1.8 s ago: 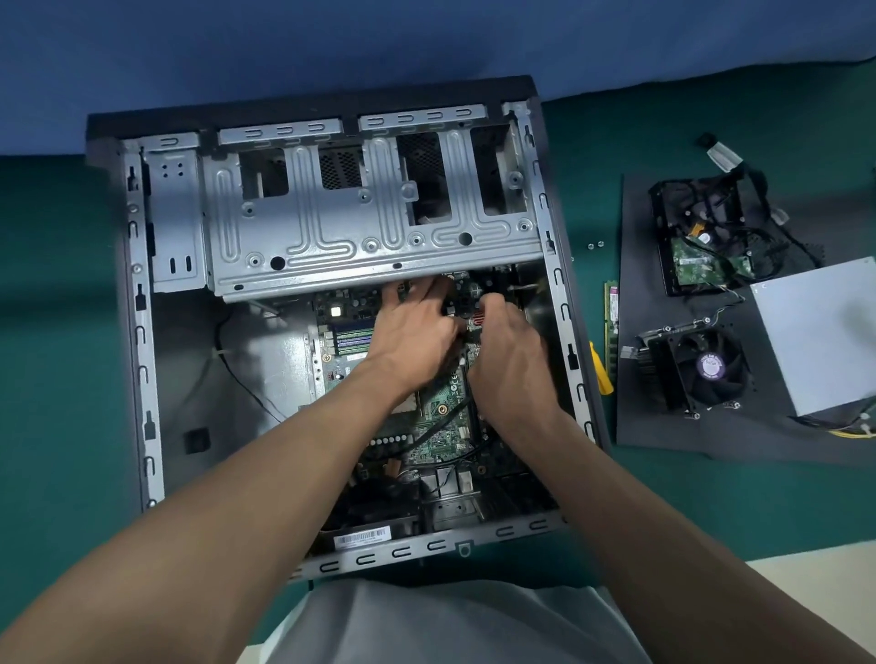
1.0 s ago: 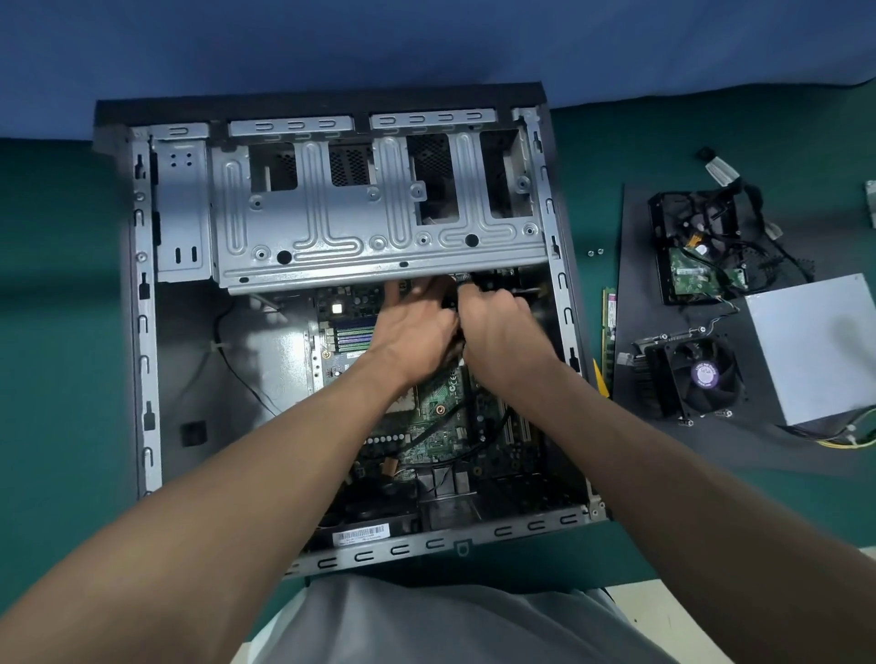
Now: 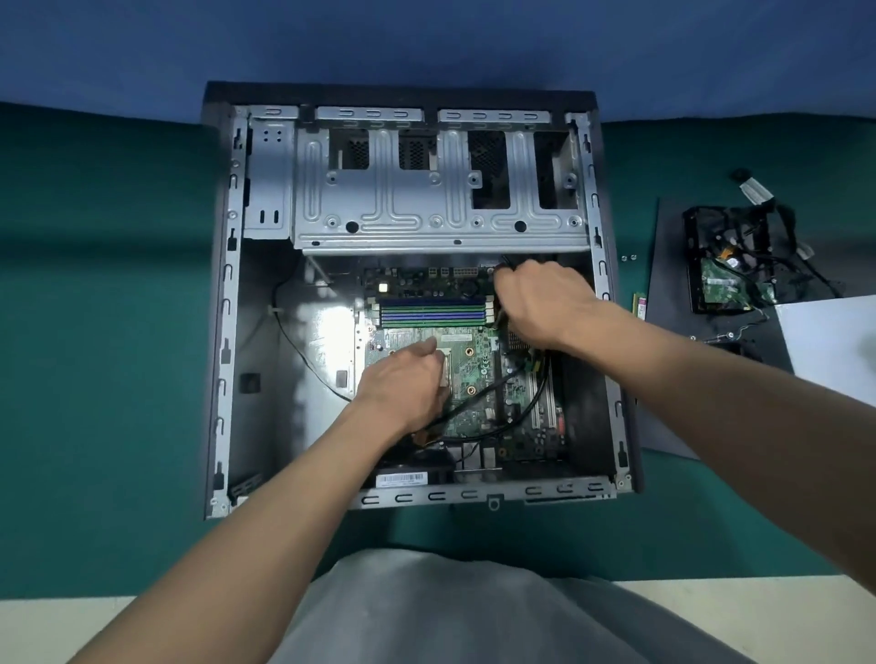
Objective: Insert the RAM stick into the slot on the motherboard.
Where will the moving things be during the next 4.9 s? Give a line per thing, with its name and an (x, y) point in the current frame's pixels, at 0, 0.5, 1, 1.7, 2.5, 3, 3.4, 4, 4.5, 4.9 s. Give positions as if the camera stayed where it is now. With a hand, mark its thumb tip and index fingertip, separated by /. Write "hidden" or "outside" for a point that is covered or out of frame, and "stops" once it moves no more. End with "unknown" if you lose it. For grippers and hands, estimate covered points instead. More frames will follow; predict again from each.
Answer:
slim silver screwdriver: hidden hidden hidden hidden hidden hidden hidden (660, 386) (614, 374) (592, 375)
bundle of black cables: (490, 389) (490, 389) (490, 389) (490, 389) (490, 389) (490, 389) (490, 389) (529, 345) (428, 312) (480, 346)
left hand: (443, 389)/(437, 372) (449, 395)/(436, 375) (451, 397)/(433, 364) (451, 398)/(438, 350) (450, 395)/(438, 347) (449, 396)/(438, 352) (494, 367)/(457, 373) (534, 360)/(519, 366) (384, 319)/(384, 298) (473, 383)/(433, 344)
right hand: (519, 290)/(511, 293) (513, 292)/(524, 303) (503, 291)/(512, 291) (517, 294)/(510, 297) (510, 301)/(518, 315) (504, 312)/(500, 319) (506, 322)/(506, 323) (650, 399)/(653, 388) (609, 396)/(595, 394) (618, 400)/(589, 400)

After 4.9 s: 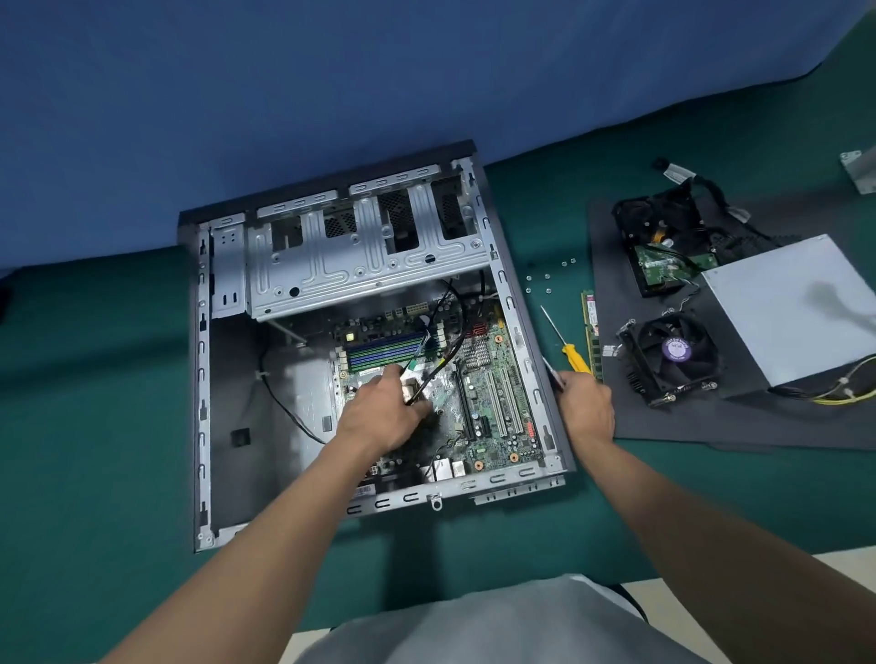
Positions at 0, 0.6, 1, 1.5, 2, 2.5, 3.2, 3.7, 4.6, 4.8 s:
slim silver screwdriver: (553, 374) (617, 313) (498, 362) (512, 360) (627, 357) (440, 330) (356, 424) (372, 417) (363, 417) hidden
bundle of black cables: (438, 367) (455, 316) (455, 316) (455, 316) (455, 316) (422, 382) (460, 356) stops
left hand: (432, 401)/(397, 373) (503, 329)/(514, 333) (444, 361)/(450, 352) (456, 369)/(454, 361) (479, 365)/(501, 349) (372, 409)/(371, 403) (329, 451)/(329, 455) (349, 469)/(351, 471) (355, 465)/(354, 458) (356, 462)/(352, 460)
right hand: (582, 392)/(555, 399) (527, 322)/(534, 311) (441, 362)/(442, 339) (475, 352)/(473, 357) (590, 374)/(580, 369) (424, 340)/(436, 362) (340, 442)/(364, 437) (355, 439)/(378, 447) (343, 427)/(372, 440) (332, 415)/(356, 418)

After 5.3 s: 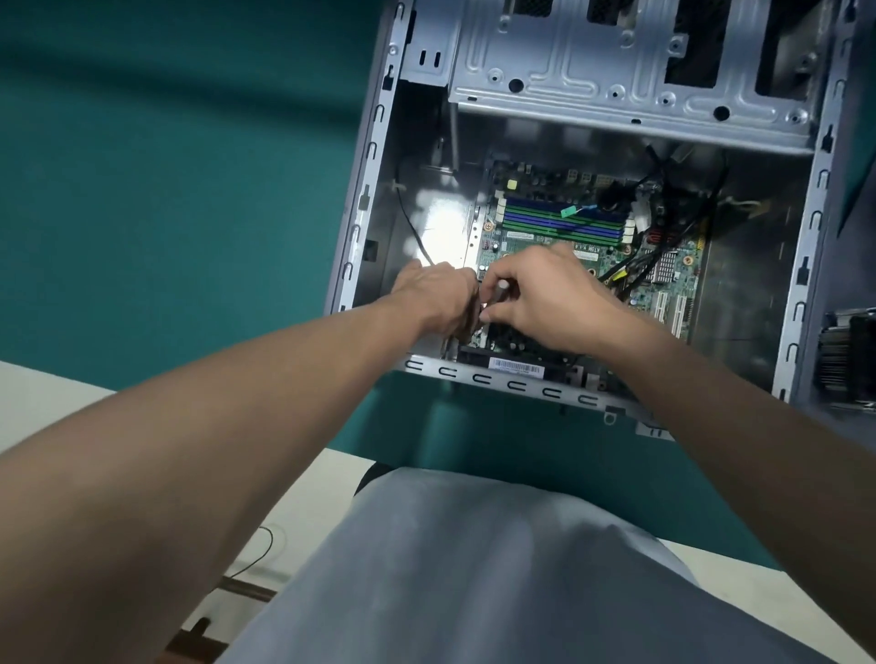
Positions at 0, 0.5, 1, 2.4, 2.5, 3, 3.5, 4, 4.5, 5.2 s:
left hand: (458, 316)/(464, 307) (470, 316)/(468, 308) (463, 318)/(463, 305) (455, 310)/(462, 297) (456, 311)/(462, 298) (458, 313)/(461, 305) (447, 326)/(456, 324) (457, 323)/(464, 315) (452, 314)/(464, 308) (446, 317)/(459, 316)
right hand: (475, 317)/(486, 310) (475, 315)/(479, 316) (471, 319)/(473, 319) (476, 323)/(476, 330) (477, 323)/(477, 330) (477, 318)/(475, 327) (477, 306)/(479, 311) (478, 309)/(481, 320) (475, 311)/(489, 324) (474, 312)/(479, 316)

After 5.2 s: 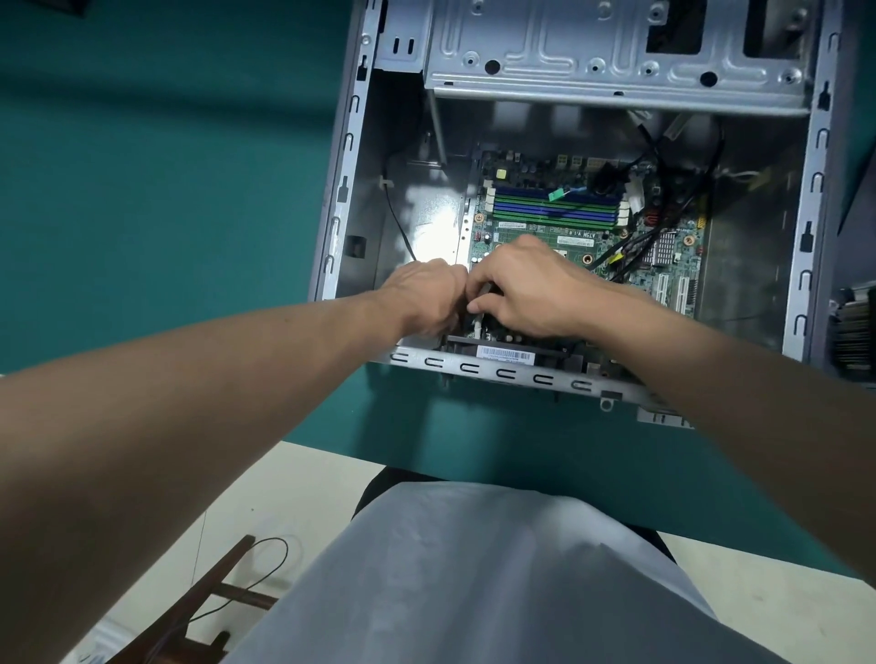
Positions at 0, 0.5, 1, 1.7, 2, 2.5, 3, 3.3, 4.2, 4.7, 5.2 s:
right hand: (465, 299)/(471, 304) (470, 299)/(473, 308) (469, 295)/(471, 299) (468, 297)/(471, 303) (470, 293)/(471, 295) (472, 297)/(482, 302) (467, 298)/(471, 305) (475, 284)/(479, 289) (469, 298)/(479, 304) (474, 297)/(480, 312) (491, 298)/(495, 323)

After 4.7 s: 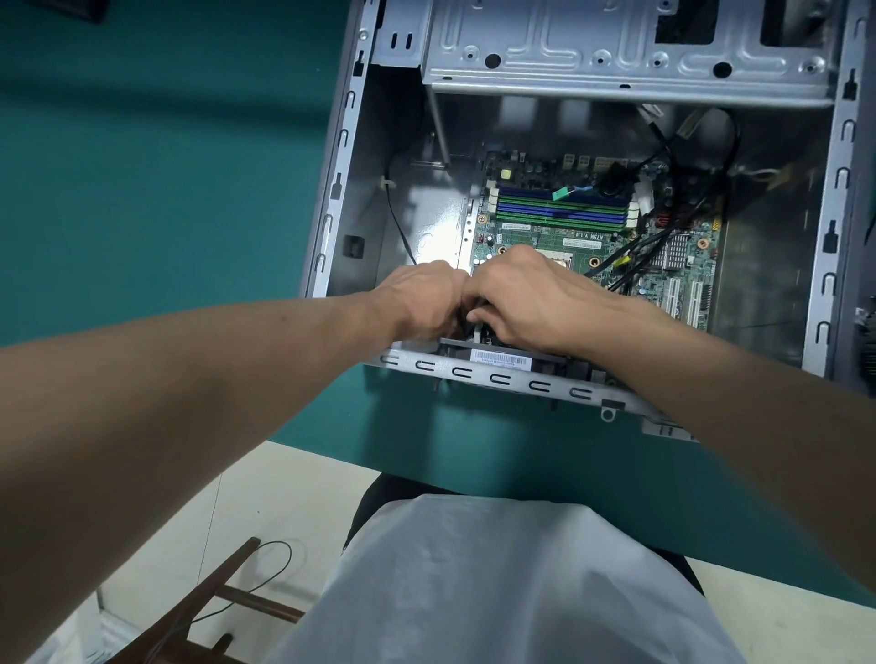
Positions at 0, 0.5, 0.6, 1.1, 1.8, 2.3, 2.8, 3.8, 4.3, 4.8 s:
left hand: (443, 311)/(454, 310) (443, 312)/(448, 317) (440, 312)/(450, 316) (440, 309)/(449, 310) (402, 291)/(406, 295) (374, 234)/(366, 171) (373, 232)/(370, 217) (372, 232)/(375, 241) stops
right hand: (474, 301)/(480, 316) (492, 302)/(495, 328) (490, 301)/(498, 326) (456, 309)/(492, 317) (452, 289)/(484, 314) (445, 285)/(478, 316) (451, 299)/(478, 318) (432, 316)/(460, 303) (420, 290)/(451, 296) (424, 295)/(458, 299)

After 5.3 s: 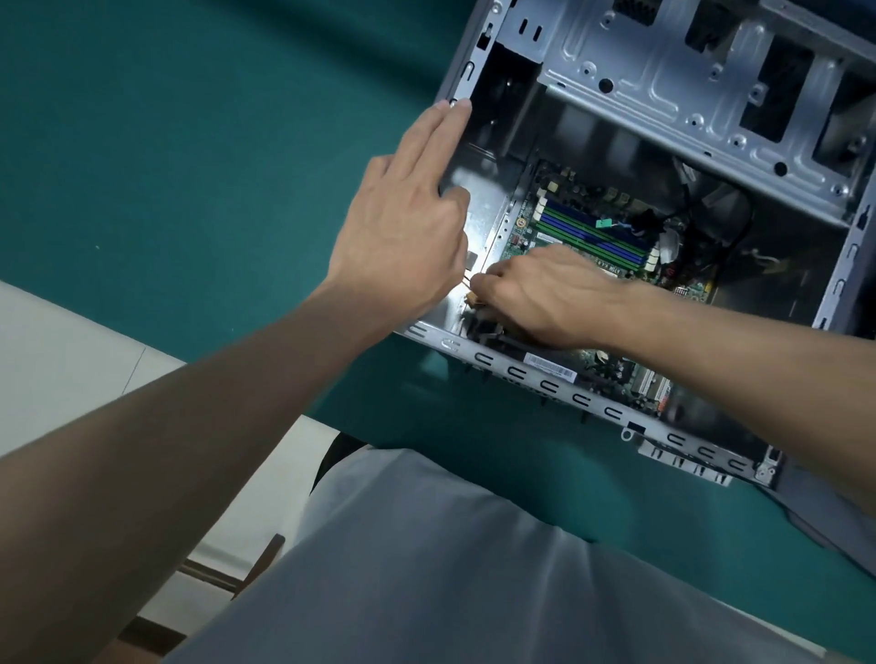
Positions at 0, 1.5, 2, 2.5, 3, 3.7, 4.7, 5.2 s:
slim silver screwdriver: hidden hidden hidden hidden hidden outside (726, 323) outside
left hand: (455, 219)/(436, 228) (458, 220)/(437, 230) (456, 221)/(436, 230) (454, 222)/(434, 231) (444, 246)/(433, 236) (698, 335)/(646, 346) (685, 339)/(642, 346) outside
right hand: (475, 287)/(512, 298) (470, 302)/(498, 293) (496, 297)/(534, 312) (476, 284)/(507, 314) (505, 284)/(532, 306) (871, 370)/(870, 342) (739, 344)/(708, 342) outside

